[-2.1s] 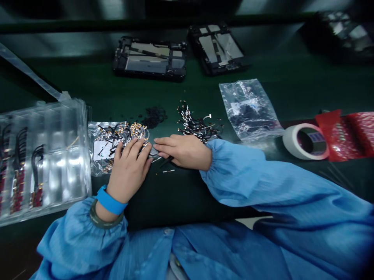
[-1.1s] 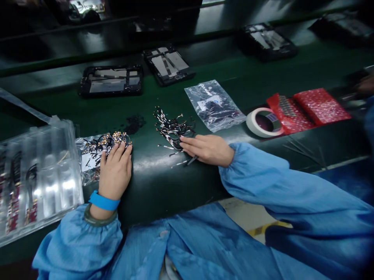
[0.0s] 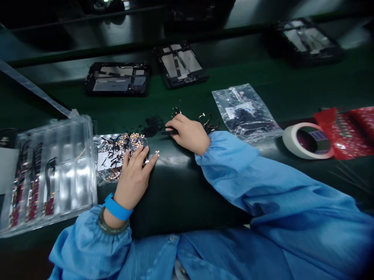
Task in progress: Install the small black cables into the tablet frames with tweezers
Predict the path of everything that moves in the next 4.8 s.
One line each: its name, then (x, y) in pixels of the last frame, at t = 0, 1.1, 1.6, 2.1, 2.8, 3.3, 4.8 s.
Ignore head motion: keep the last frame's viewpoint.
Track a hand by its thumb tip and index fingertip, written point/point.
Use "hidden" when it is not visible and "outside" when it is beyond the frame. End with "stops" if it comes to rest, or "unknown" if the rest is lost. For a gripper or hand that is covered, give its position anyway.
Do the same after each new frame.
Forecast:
black tweezers: (171, 132) (162, 129) (180, 140) (171, 148) (166, 164) (171, 164) (166, 164)
left hand: (146, 167)/(157, 157) (156, 173)/(163, 167) (157, 174)/(163, 168) (157, 176)/(164, 168) (158, 178)/(164, 169) (158, 177)/(164, 168) (156, 180)/(164, 169)
right hand: (170, 131)/(166, 129) (166, 129)/(166, 128) (178, 140)/(174, 140) (173, 149)/(169, 148) (164, 155)/(161, 155) (166, 156)/(162, 153) (162, 159)/(162, 159)

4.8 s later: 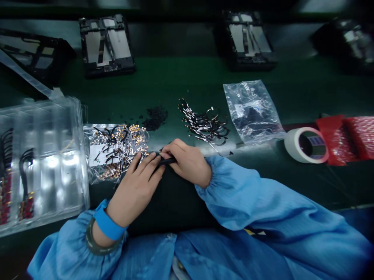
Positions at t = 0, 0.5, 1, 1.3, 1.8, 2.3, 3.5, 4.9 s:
black tweezers: (167, 161) (164, 173) (160, 175) (171, 171) (170, 170) (162, 128) (173, 134) (154, 151)
left hand: (156, 178)/(165, 167) (158, 178)/(164, 169) (158, 179)/(163, 171) (158, 179)/(164, 167) (157, 179)/(165, 168) (154, 175)/(156, 168) (151, 172)/(155, 164) (151, 176)/(156, 166)
right hand: (163, 155)/(163, 155) (165, 160)/(159, 154) (167, 165)/(160, 152) (172, 160)/(163, 151) (170, 161)/(161, 152) (167, 130)/(164, 125) (165, 137)/(166, 135) (154, 151)/(151, 150)

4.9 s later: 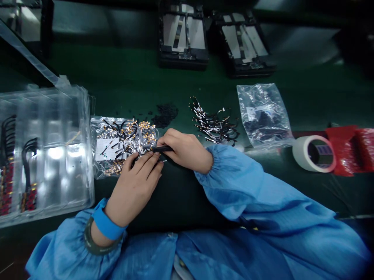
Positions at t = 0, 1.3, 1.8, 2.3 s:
black tweezers: (161, 149) (187, 108) hidden hidden
black tablet frame with silver panel: (243, 44) (243, 44) (279, 29) hidden
left hand: (158, 174)/(163, 164) (155, 171)/(160, 159) (150, 169)/(162, 163) (156, 185)/(164, 155)
right hand: (161, 149)/(158, 147) (186, 107)/(185, 98) unknown

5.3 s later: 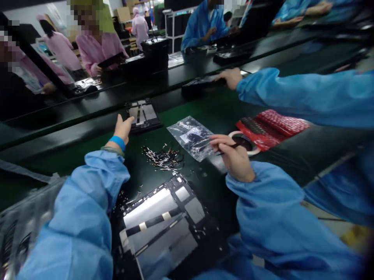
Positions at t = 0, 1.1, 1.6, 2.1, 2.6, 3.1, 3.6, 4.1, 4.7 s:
black tweezers: (229, 148) (234, 146) (213, 153) (179, 172) (160, 178) (163, 182) (163, 179) (162, 178) (132, 223)
black tablet frame with silver panel: (142, 116) (120, 122) stops
small black cable with red board: hidden hidden hidden hidden hidden hidden hidden (23, 259) (66, 246)
left hand: (137, 115)/(133, 112) (203, 150)/(203, 140) (197, 173)/(191, 174) (160, 209)/(159, 192) (100, 231)/(103, 222) (41, 265)/(45, 256) (26, 267)/(30, 262) (23, 279)/(28, 272) (61, 236)/(65, 233)
right hand: (219, 143)/(211, 145) (215, 146)/(219, 146) (201, 154)/(202, 156) (168, 172)/(171, 178) (146, 187)/(152, 187) (148, 191)/(155, 191) (147, 187)/(157, 184) (146, 186)/(157, 182) (119, 216)/(112, 213)

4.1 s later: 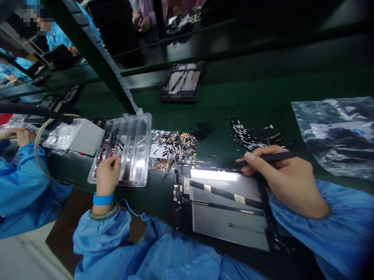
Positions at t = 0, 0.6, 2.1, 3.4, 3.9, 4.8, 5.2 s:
black tweezers: (270, 157) (223, 179) (243, 150) hidden hidden hidden (238, 190)
small black cable with red board: (119, 149) (147, 158) (211, 155) (261, 170) (260, 170) (261, 169) (264, 169)
left hand: (118, 159)/(119, 157) (148, 150)/(146, 150) (208, 165)/(204, 163) unknown
right hand: (240, 154)/(247, 158) (210, 165)/(199, 158) (212, 145)/(205, 152) (247, 179)/(234, 171) (246, 181)/(234, 173) (248, 177)/(234, 172) (238, 183)/(228, 180)

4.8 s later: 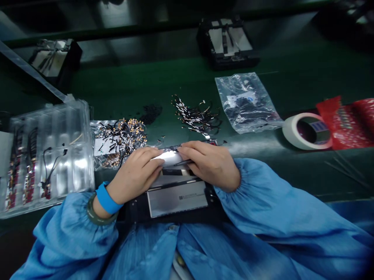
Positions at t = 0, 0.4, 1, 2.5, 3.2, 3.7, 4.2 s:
black tweezers: hidden (180, 169) (196, 133) hidden hidden hidden hidden
left hand: (160, 168)/(165, 163) (166, 166)/(169, 158) (165, 171)/(171, 172) (164, 164)/(165, 160) (162, 162)/(175, 153) stops
right hand: (188, 154)/(178, 152) (179, 162)/(172, 162) (177, 144)/(177, 140) (185, 156)/(177, 152) (198, 161)/(188, 156) (198, 159)/(189, 154) (213, 160)/(199, 153)

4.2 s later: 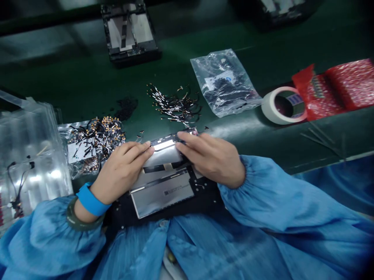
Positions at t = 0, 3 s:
black tablet frame with silver panel: (130, 33) (59, 27)
left hand: (143, 160)/(155, 152) (28, 13)/(41, 26)
right hand: (191, 151)/(179, 146) outside

